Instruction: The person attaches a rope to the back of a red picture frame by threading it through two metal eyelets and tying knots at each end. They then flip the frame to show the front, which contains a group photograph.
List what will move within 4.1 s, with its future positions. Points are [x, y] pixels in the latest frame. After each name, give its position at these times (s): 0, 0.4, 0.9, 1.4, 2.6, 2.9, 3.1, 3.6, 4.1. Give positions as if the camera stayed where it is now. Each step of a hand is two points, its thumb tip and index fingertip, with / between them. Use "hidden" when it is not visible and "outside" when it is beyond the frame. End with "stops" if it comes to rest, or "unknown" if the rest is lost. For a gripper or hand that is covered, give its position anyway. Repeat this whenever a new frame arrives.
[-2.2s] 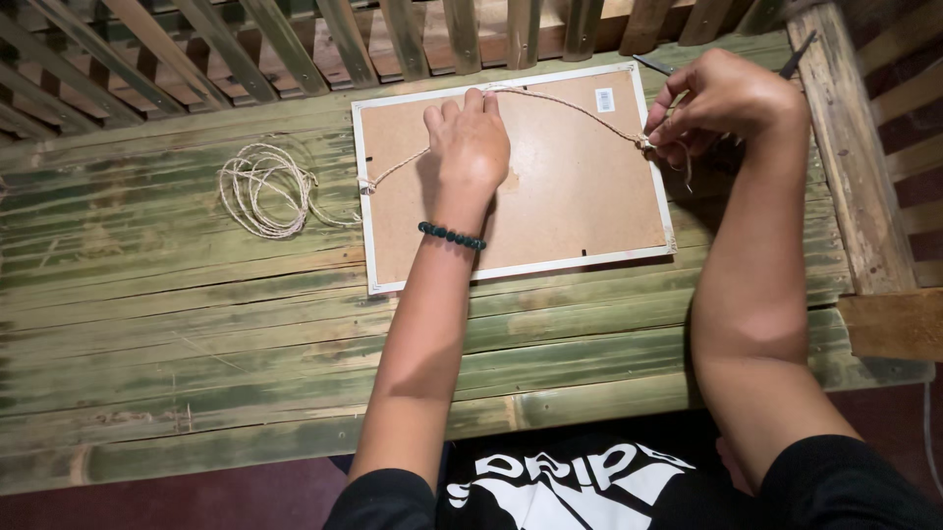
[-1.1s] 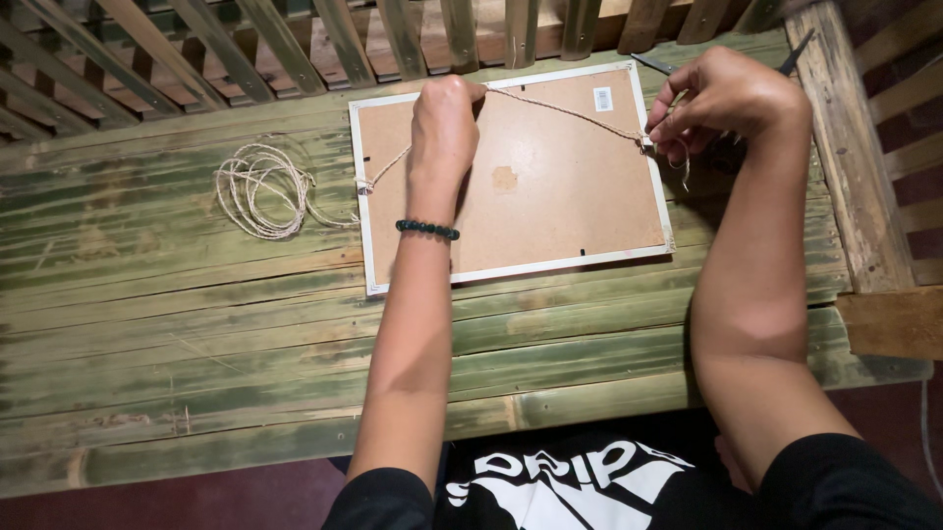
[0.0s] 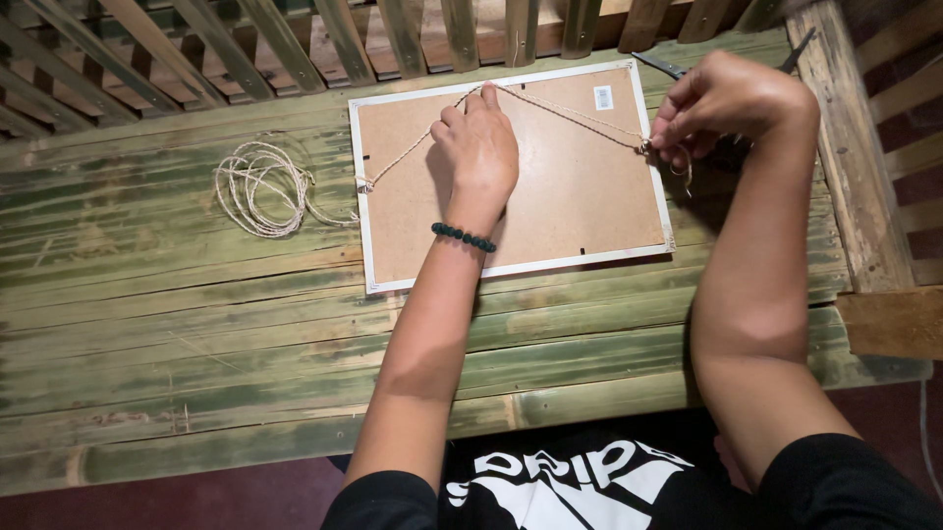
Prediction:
short length of twine rope: [513, 94] [513, 93] [512, 93] [512, 90] [488, 72] [486, 72] [483, 67] [483, 75] [538, 73]
left hand: [487, 124]/[484, 84] [488, 117]/[484, 85] [486, 126]/[485, 86] [485, 127]/[485, 84] [598, 102]/[588, 103] [601, 103]/[588, 105] [600, 95]/[589, 98] [592, 81]/[583, 88] [526, 65]/[550, 63]
right hand: [665, 140]/[663, 140] [662, 148]/[666, 141] [664, 148]/[667, 146] [667, 149]/[664, 148] [635, 94]/[623, 85] [614, 98]/[608, 82] [614, 95]/[615, 87] [618, 87]/[626, 92] [659, 83]/[658, 81]

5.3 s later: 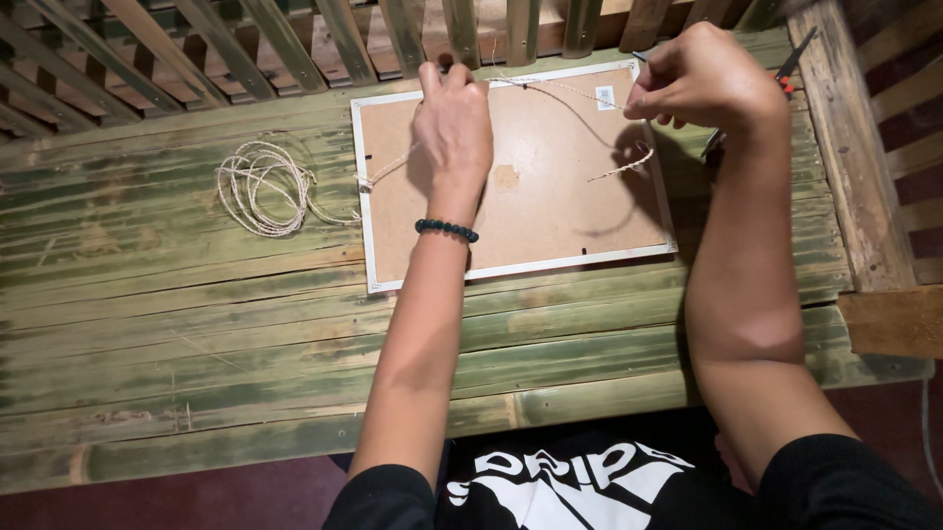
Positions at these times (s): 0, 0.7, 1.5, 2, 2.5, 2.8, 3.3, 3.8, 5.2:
left hand: [469, 99]/[477, 94] [482, 107]/[484, 85] [500, 110]/[486, 76] [501, 108]/[490, 83] [501, 116]/[489, 83] [492, 121]/[486, 83] [497, 127]/[488, 81] [495, 120]/[487, 82] [499, 119]/[477, 73]
right hand: [633, 113]/[638, 105] [640, 140]/[641, 127] [648, 149]/[645, 139] [659, 139]/[658, 128] [660, 150]/[659, 138] [660, 147]/[660, 134] [657, 147]/[662, 135] [659, 143]/[658, 130] [669, 149]/[650, 144]

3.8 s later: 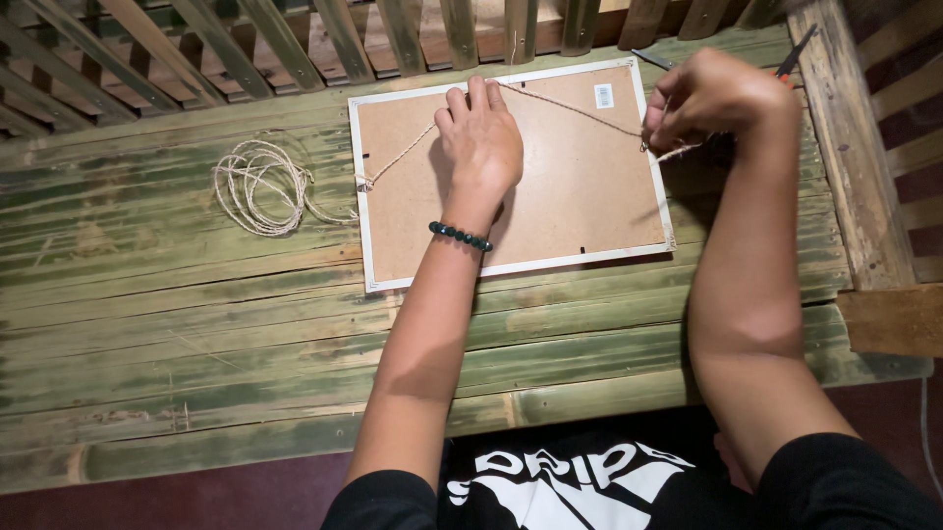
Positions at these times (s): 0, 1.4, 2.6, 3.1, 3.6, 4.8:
short length of twine rope: [516, 90] [513, 88] [556, 61] [529, 114] [520, 184] [500, 157]
left hand: [493, 122]/[486, 84] [498, 120]/[476, 74] [637, 116]/[646, 108] [615, 108]/[625, 116] [622, 152]/[620, 131] [595, 116]/[598, 131]
right hand: [657, 144]/[656, 131] [668, 150]/[648, 146] [647, 35]/[640, 48] [635, 94]/[631, 85] [677, 112]/[679, 104] [651, 101]/[637, 90]

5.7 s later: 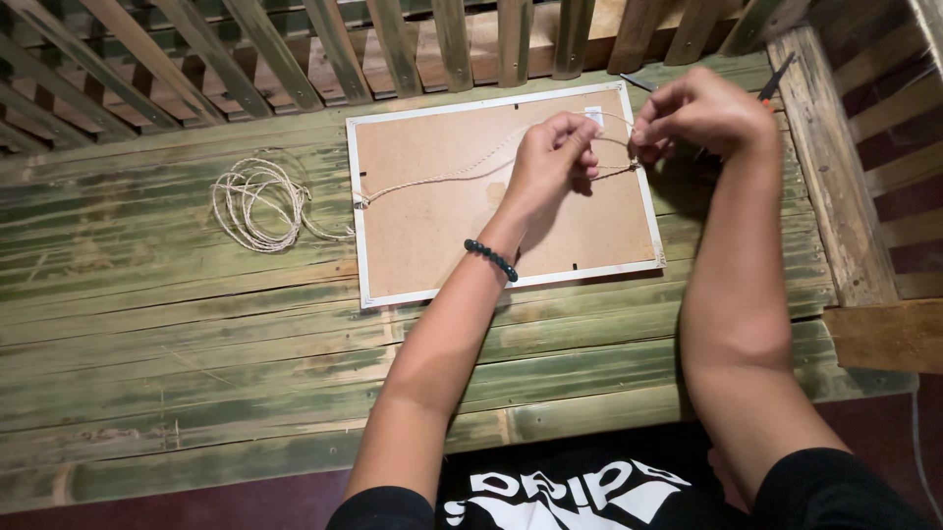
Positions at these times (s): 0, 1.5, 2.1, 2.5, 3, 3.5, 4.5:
left hand: [591, 125]/[598, 135] [604, 135]/[615, 145] [605, 125]/[616, 118] [605, 115]/[608, 112] [632, 152]/[620, 150] [628, 152]/[618, 156] [616, 157]/[606, 161]
right hand: [645, 140]/[641, 135] [655, 130]/[643, 120] [629, 143]/[616, 128] [632, 146]/[621, 139] [642, 137]/[632, 125] [645, 145]/[639, 138] [647, 160]/[645, 152]

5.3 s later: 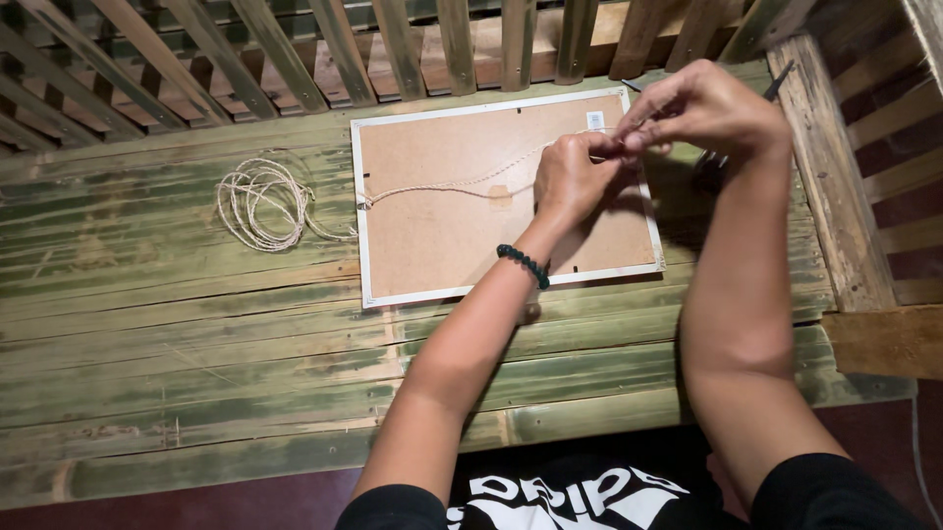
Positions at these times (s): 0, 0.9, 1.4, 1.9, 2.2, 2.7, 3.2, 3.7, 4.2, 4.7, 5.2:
left hand: [634, 158]/[620, 151] [636, 158]/[634, 149] [632, 146]/[628, 149] [627, 146]/[626, 145] [627, 147]/[624, 141] [630, 147]/[628, 144] [628, 144]/[624, 145] [631, 146]/[633, 151] [629, 147]/[621, 155] [629, 149]/[625, 155] [607, 124]/[606, 136]
right hand: [638, 146]/[623, 131] [650, 118]/[653, 106] [656, 121]/[651, 110] [651, 139]/[644, 126] [647, 142]/[639, 132] [651, 130]/[644, 118] [646, 138]/[634, 119] [644, 140]/[635, 118] [644, 144]/[643, 132] [644, 169]/[635, 147] [674, 159]/[652, 147]

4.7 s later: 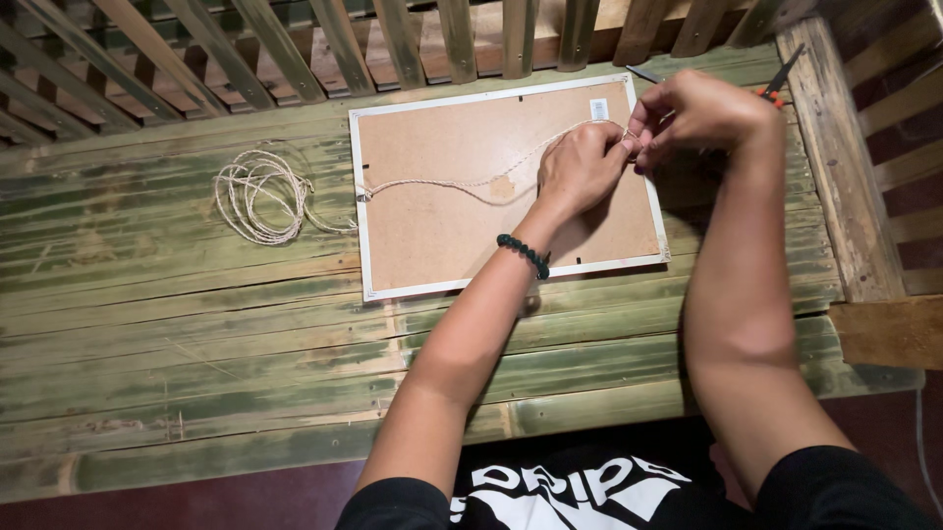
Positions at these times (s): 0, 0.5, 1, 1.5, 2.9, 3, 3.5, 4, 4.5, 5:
white-edged picture frame: [507, 185] [507, 185] [507, 185] [507, 185] [497, 182] [485, 185] [442, 190] stops
short length of twine rope: [511, 165] [502, 145] [501, 146] [503, 146] [480, 107] [467, 110] [454, 143] [448, 139] stops
left hand: [631, 142]/[627, 149] [609, 117]/[608, 130] [603, 121]/[604, 133] [606, 120]/[608, 131] [543, 91]/[560, 105] [531, 97]/[546, 114] [578, 145]/[568, 150] [560, 152]/[565, 146] [549, 156]/[558, 138] [552, 153]/[556, 147]
right hand: [647, 163]/[637, 140] [677, 152]/[654, 141] [677, 159]/[664, 145] [664, 157]/[666, 138] [639, 137]/[638, 127] [627, 136]/[626, 130] [594, 155]/[591, 149] [602, 158]/[596, 147] [606, 162]/[590, 154] [617, 160]/[601, 153]

